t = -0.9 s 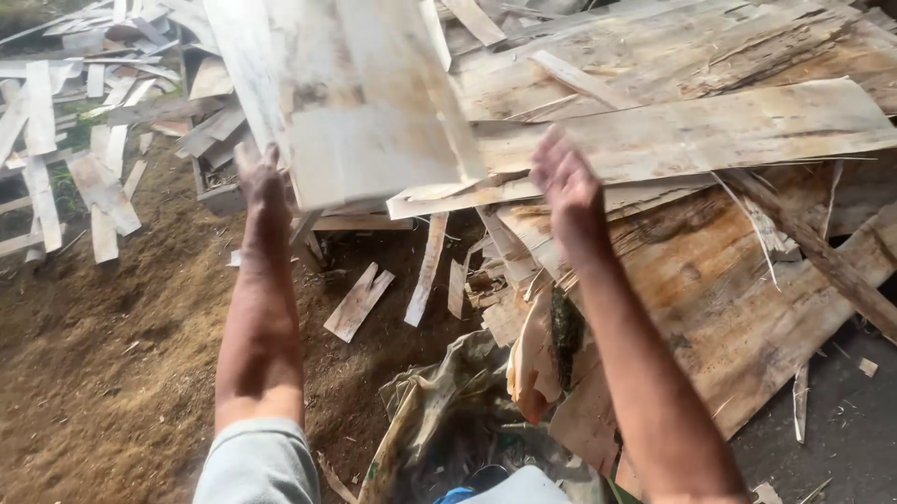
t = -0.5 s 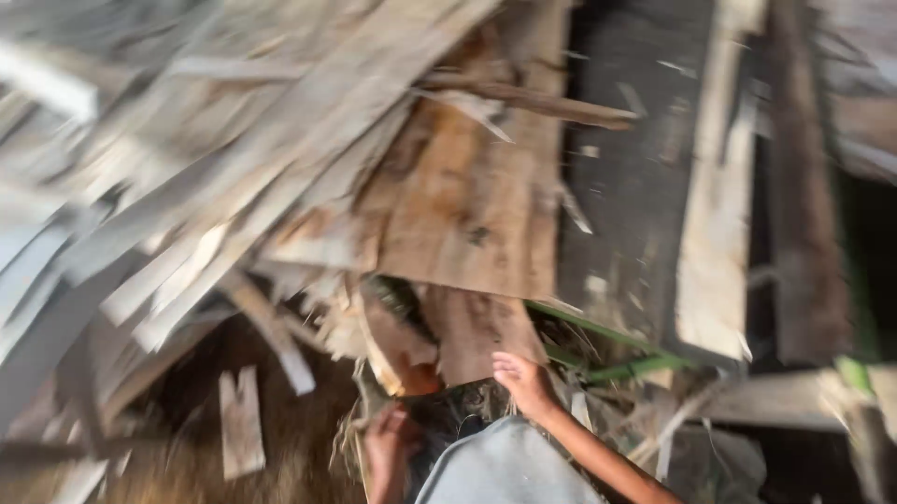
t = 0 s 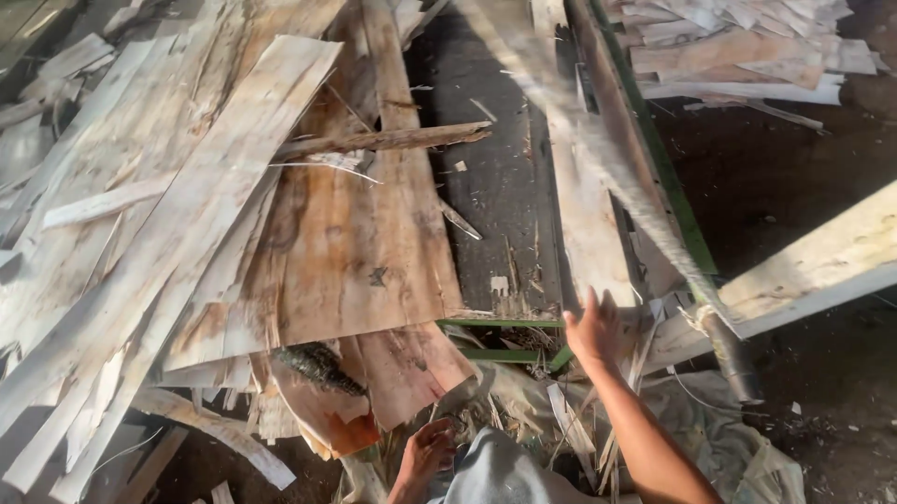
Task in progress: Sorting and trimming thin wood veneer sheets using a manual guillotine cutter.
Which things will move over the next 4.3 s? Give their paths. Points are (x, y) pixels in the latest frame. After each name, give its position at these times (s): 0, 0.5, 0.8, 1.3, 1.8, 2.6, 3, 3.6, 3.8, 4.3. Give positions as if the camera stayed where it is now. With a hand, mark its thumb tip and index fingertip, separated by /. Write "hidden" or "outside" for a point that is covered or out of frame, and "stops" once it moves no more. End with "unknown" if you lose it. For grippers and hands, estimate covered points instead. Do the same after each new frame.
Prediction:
long split veneer strip: (584, 189) (574, 184) (565, 183) (551, 227) (547, 251) (541, 257) (529, 248) (502, 250) (486, 275) (486, 278)
green guillotine blade lever: (659, 182) (659, 182) (659, 182) (659, 182) (659, 182) (659, 182) (659, 182) (659, 182) (659, 182) (642, 199)
left hand: (450, 434)/(451, 424) (484, 437)/(480, 427) (504, 427)/(503, 418) (519, 350)/(518, 344) (530, 351)/(534, 346) (530, 358)/(531, 341) (513, 356)/(505, 333) (482, 391)/(485, 341) (503, 410)/(491, 372) (444, 401)/(423, 394)
right hand: (564, 311)/(592, 284) (595, 292)/(612, 293) (606, 298)/(612, 289) (587, 375)/(593, 352) (583, 404)/(583, 400) (574, 400)/(570, 402) (567, 402)/(560, 402) (667, 377)/(652, 372) (734, 361)/(696, 356) (702, 348)/(689, 336)

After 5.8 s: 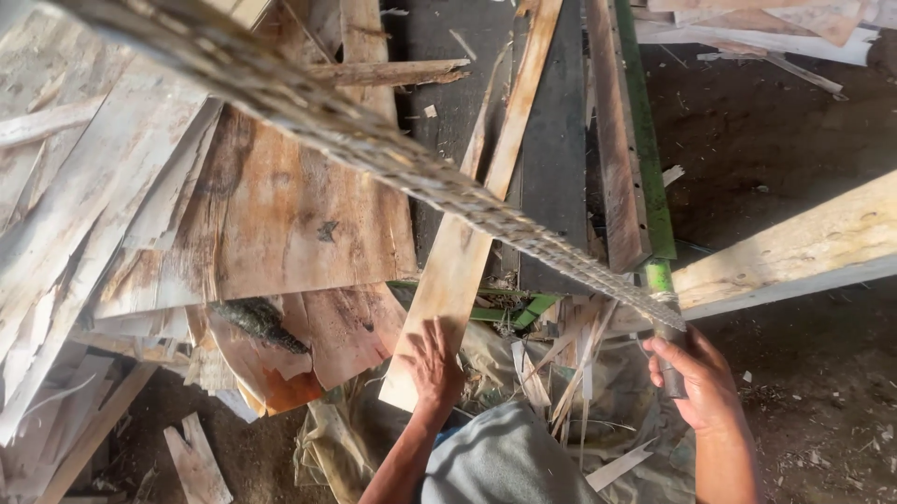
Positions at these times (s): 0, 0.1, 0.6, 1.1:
long split veneer strip: (464, 238) (460, 246) (478, 233) (485, 225)
green guillotine blade lever: (638, 168) (642, 166) (670, 179) (670, 179)
left hand: (452, 362)/(432, 317) (444, 353)/(432, 318) (442, 351)/(443, 338) (494, 437)/(478, 348)
right hand: (659, 342)/(656, 328) (660, 344)/(656, 331) (604, 348)/(582, 327) (495, 324)/(509, 304)

